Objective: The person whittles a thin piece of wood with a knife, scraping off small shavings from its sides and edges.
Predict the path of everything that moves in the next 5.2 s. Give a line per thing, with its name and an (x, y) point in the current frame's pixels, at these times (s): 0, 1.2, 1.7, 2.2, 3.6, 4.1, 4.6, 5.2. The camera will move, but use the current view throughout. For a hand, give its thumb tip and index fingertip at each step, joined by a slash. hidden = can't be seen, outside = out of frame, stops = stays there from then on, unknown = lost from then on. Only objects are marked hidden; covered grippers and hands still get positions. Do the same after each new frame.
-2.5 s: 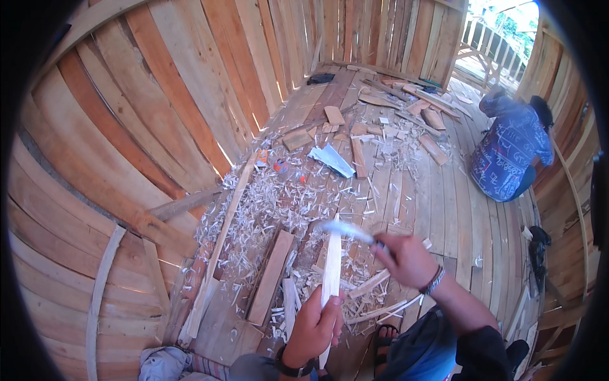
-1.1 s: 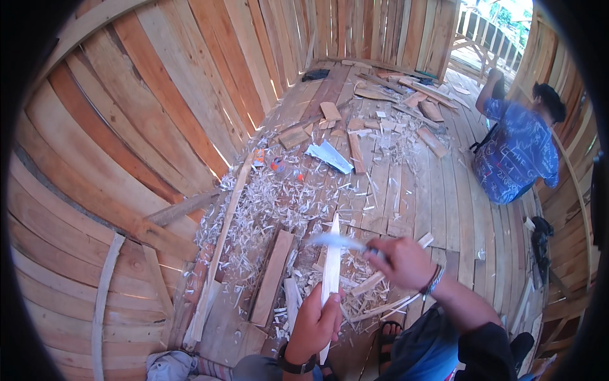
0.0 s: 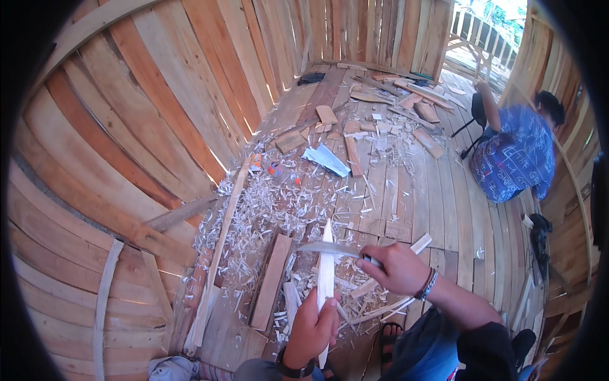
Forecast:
curved knife with wooden handle: (348, 251) (350, 243) (358, 230) (349, 238) (346, 247) (354, 229) (352, 231) (349, 244)
right hand: (360, 265)/(369, 262) (360, 256)/(372, 253) (361, 253)/(371, 249) (361, 251)/(371, 248) (356, 258)/(365, 253) (361, 246)/(370, 243) (361, 249)/(372, 244) (358, 255)/(366, 251)

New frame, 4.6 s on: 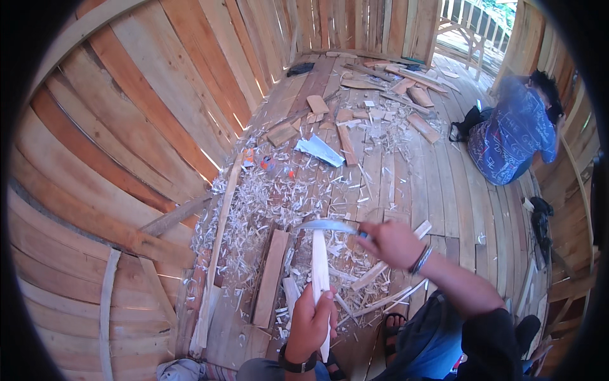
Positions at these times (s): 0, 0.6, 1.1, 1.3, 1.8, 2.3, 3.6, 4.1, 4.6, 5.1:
curved knife with wooden handle: (345, 228) (342, 242) (343, 234) (341, 243) (347, 231) (342, 234) (346, 229) (337, 246) (334, 255) (330, 270)
right hand: (356, 245)/(367, 239) (353, 253)/(362, 247) (350, 253)/(362, 247) (350, 255)/(361, 250) (350, 252)/(363, 247) (347, 262)/(357, 256) (351, 253)/(361, 248) (348, 257)/(360, 251) (343, 269)/(358, 263) (346, 269)/(359, 261)

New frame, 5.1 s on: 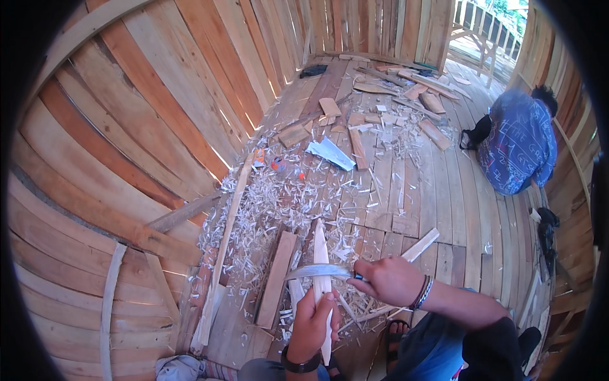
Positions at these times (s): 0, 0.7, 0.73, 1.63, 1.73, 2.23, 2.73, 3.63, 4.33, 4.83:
curved knife with wooden handle: (340, 272) (343, 258) (346, 250) (370, 195) (371, 195) (395, 192) (391, 191) (381, 201) (354, 237) (358, 230)
thin pale pointed piece of wood: (323, 289) (320, 288) (320, 288) (340, 288) (342, 289) (358, 291) (359, 280) (348, 279) (333, 279) (331, 280)
left hand: (330, 291)/(338, 292) (326, 292)/(335, 295) (326, 292)/(335, 295) (345, 308)/(351, 307) (346, 312)/(352, 310) (354, 317)/(359, 313) (363, 305)/(354, 295) (350, 294)/(342, 280) (326, 291)/(338, 271) (335, 292)/(328, 270)
right hand: (355, 272)/(369, 264) (352, 270)/(365, 263) (354, 263)/(367, 257) (363, 234)/(361, 234) (363, 240)/(360, 236) (378, 229)/(378, 231) (377, 221)/(376, 223) (366, 222)/(367, 219) (370, 259)/(376, 245) (373, 250)/(378, 238)

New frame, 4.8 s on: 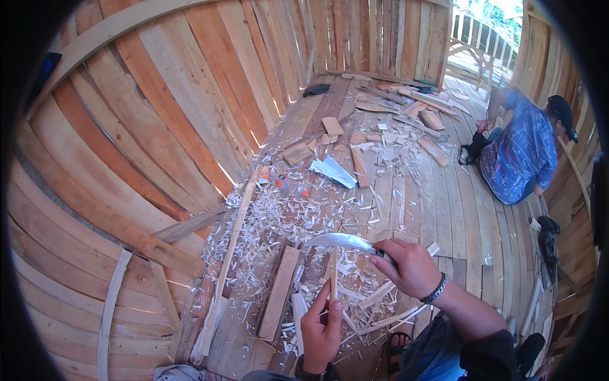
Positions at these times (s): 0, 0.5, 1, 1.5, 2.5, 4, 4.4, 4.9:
curved knife with wooden handle: (360, 244) (389, 194) (371, 226) (356, 252) (384, 199) (365, 237) (356, 260) (376, 218)
thin pale pointed piece of wood: (334, 291) (332, 289) (334, 294) (335, 293) (329, 291) (334, 298) (337, 306) (340, 304)
left hand: (338, 301)/(331, 282) (331, 301)/(338, 285) (321, 300)/(341, 288) (324, 300)/(342, 286) (321, 294)/(336, 281) (327, 303)/(345, 303) (328, 307)/(347, 311) (330, 310)/(346, 319)
right hand: (373, 262)/(378, 251) (397, 215)/(400, 219) (382, 245)/(385, 242) (371, 270)/(375, 260) (396, 220)/(400, 224) (379, 248)/(379, 248) (369, 271)/(370, 266) (384, 241)/(385, 239)

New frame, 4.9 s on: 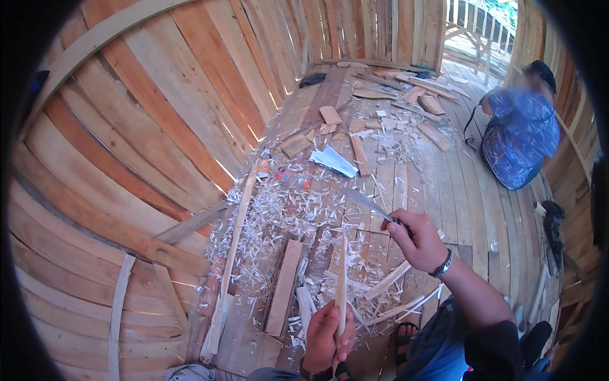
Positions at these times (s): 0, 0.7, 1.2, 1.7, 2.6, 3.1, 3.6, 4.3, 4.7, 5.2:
curved knife with wooden handle: (376, 209) (385, 198) (356, 241) (417, 186) (340, 269) (344, 272) (388, 204) (405, 192) (360, 242) (364, 235)
thin pale pointed piece of wood: (342, 300) (325, 297) (350, 301) (384, 243) (314, 274) (313, 305) (342, 299) (379, 291) (342, 282) (333, 279)
left hand: (332, 306)/(348, 315) (316, 298)/(337, 299) (335, 304)/(357, 295) (343, 309)/(352, 301) (338, 305)/(332, 289) (324, 308)/(321, 294) (334, 316)/(328, 295) (365, 323)/(376, 299) (344, 305)/(354, 289) (333, 304)/(345, 289)
right hand: (385, 232)/(386, 230) (394, 220)/(391, 229) (353, 277)/(358, 273) (395, 219)/(404, 224) (361, 303)/(357, 287) (365, 300)/(361, 286) (384, 248)/(383, 244) (391, 231)/(397, 236) (377, 261)/(384, 252) (379, 264)/(389, 257)

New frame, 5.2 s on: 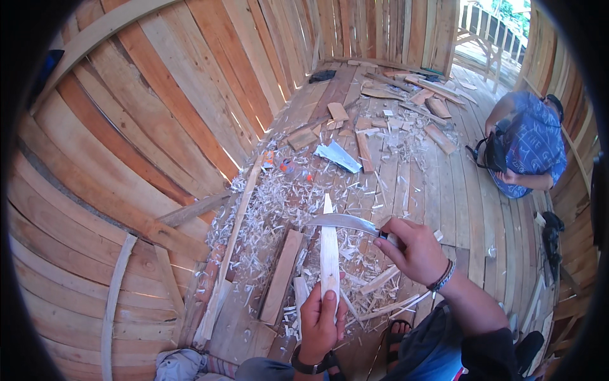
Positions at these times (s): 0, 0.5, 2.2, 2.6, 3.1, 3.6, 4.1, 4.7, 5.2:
curved knife with wooden handle: (362, 225) (359, 229) (335, 240) (349, 244) (358, 226) (347, 243) (350, 244) (355, 229) (353, 234)
thin pale pointed piece of wood: (329, 266) (331, 267) (309, 255) (330, 264) (334, 264) (331, 267) (332, 268) (334, 268) (326, 267)
left hand: (328, 290)/(341, 277) (330, 291)/(342, 277) (286, 288)/(287, 275) (332, 287)/(339, 278) (333, 289)/(339, 278) (333, 291)/(337, 280) (333, 292)/(337, 282) (336, 292)/(334, 277) (329, 290)/(327, 274)
right hand: (375, 254)/(384, 247) (376, 248)/(386, 241) (339, 262)/(342, 246) (363, 258)/(372, 249) (372, 248)/(383, 240) (364, 261)/(376, 252) (368, 256)/(382, 248) (370, 246)/(383, 238) (366, 250)/(379, 242)

